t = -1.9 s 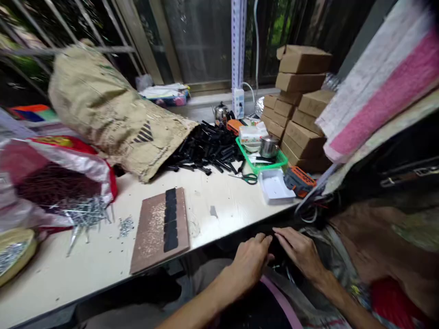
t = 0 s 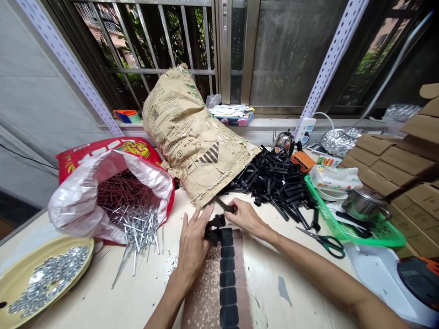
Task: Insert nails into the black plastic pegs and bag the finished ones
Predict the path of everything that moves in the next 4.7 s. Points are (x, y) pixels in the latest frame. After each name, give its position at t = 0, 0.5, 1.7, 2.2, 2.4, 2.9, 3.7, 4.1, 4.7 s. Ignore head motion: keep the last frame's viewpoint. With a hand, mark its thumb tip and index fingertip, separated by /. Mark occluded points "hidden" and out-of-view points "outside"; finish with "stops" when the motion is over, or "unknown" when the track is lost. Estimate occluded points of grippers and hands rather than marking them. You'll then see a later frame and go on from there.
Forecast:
bunch of black plastic pegs: (214, 229) (208, 218) (191, 223) (208, 228) (216, 228) (220, 235) (121, 293) (98, 313) (107, 304)
black plastic peg: hidden hidden hidden (299, 233) outside hidden hidden hidden hidden
left hand: (203, 233)/(214, 208) (225, 216)/(221, 212) (207, 221)/(204, 212) (224, 229)/(223, 221) (231, 231)/(230, 221) (238, 235)/(233, 226) (151, 286)/(151, 276) (134, 297)/(133, 290) (141, 293)/(137, 291)
right hand: (226, 213)/(227, 210) (251, 181)/(252, 176) (241, 183)/(242, 184) (309, 230)/(309, 234) outside (295, 214)/(295, 214) (168, 242)/(172, 249) unknown

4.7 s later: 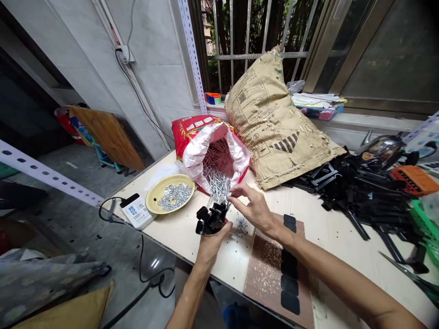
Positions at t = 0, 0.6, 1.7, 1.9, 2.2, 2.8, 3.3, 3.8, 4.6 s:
bunch of black plastic pegs: (212, 218) (207, 219) (203, 217) (199, 215) (201, 212) (213, 207) (214, 206) (206, 206) (226, 206)
left hand: (232, 223)/(226, 221) (225, 221)/(217, 217) (224, 222)/(218, 217) (220, 218)/(214, 215) (219, 216)/(215, 214) (227, 215)/(222, 215) (229, 214)/(224, 212) (224, 211)/(217, 209) (232, 215)/(231, 211)
right hand: (230, 199)/(229, 191) (244, 197)/(243, 196) (226, 194)/(226, 191) (226, 200)/(227, 200) (234, 200)/(230, 197) (231, 195)/(233, 192) (223, 191)/(224, 184) (231, 197)/(231, 199) (228, 186)/(223, 179)

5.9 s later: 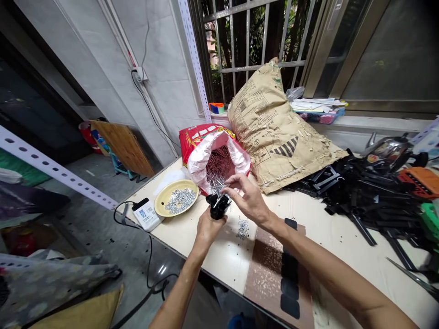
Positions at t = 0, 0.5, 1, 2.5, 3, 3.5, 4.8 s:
bunch of black plastic pegs: (218, 205) (222, 193) (256, 181) (287, 180) (294, 181) (293, 192) (300, 201)
left hand: (224, 216)/(222, 212) (240, 202)/(234, 202) (262, 193)/(259, 192) (265, 170)/(260, 175) (263, 173)/(258, 176) (295, 199)/(301, 192) (299, 232)/(317, 217)
right hand: (225, 191)/(226, 185) (242, 186)/(237, 181) (259, 181)/(257, 171) (282, 181)/(281, 176) (286, 181)/(284, 177) (309, 178)/(291, 179) (311, 204)/(300, 204)

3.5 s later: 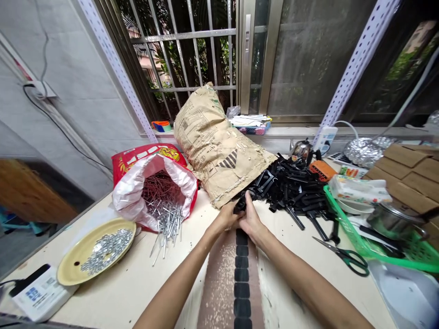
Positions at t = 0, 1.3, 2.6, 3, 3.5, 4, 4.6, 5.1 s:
bunch of black plastic pegs: (240, 205) (250, 210) stops
black plastic peg with nail: hidden (255, 238) (240, 241) (249, 244) (247, 249) (240, 245) (275, 229) (272, 253)
left hand: (242, 212)/(246, 203) (240, 249)/(252, 229) (193, 248)/(197, 245) (199, 249)/(201, 244) (201, 250)/(204, 246) (208, 251)/(209, 248) (228, 270)/(226, 249) (228, 269)/(227, 247)
right hand: (247, 190)/(235, 194) (248, 217)/(243, 217) (207, 249)/(204, 247) (213, 250)/(211, 249) (214, 252)/(214, 249) (217, 253)/(216, 255) (253, 238)/(254, 242) (256, 251)/(253, 261)

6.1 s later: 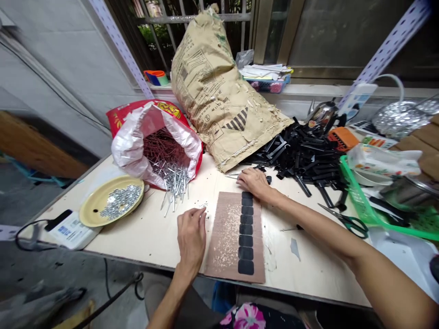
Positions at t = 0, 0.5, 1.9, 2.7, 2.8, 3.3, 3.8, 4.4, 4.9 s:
black plastic peg with nail: hidden hidden (255, 214) (277, 197) (274, 211) (278, 204) (272, 227) (279, 223) (310, 225)
left hand: (206, 217)/(206, 209) (192, 215)/(195, 209) (216, 211)/(216, 210) (227, 221)/(228, 209) (228, 222)/(229, 210) stops
right hand: (239, 182)/(242, 182) (235, 177)/(232, 177) (230, 212)/(231, 213) (256, 202)/(257, 203) (256, 217)/(256, 221) (256, 228)/(257, 234) (254, 235)/(254, 234) (260, 234)/(259, 234) (282, 220)/(281, 222)

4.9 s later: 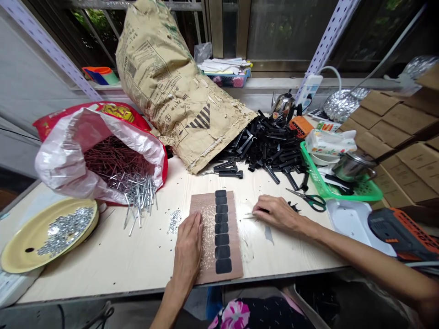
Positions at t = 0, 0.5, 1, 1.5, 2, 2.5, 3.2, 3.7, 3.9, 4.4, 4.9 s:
black plastic peg with nail: (280, 211) (274, 202) stops
black plastic peg with nail: hidden hidden hidden (221, 215) (228, 218) (230, 219) (230, 218) (231, 218) (231, 219) (231, 210) (233, 214)
left hand: (204, 228)/(203, 212) (159, 230)/(161, 223) (165, 238)/(168, 232) (165, 231)/(168, 228) (177, 228)/(177, 226) (185, 225)/(186, 223) (191, 223)/(192, 222) (192, 224)/(193, 224) stops
right hand: (254, 213)/(254, 214) (222, 179)/(224, 177) (222, 176)/(224, 178) (199, 218)/(193, 217) (201, 225)/(197, 224) (201, 223)/(202, 223) (202, 222)/(205, 222) stops

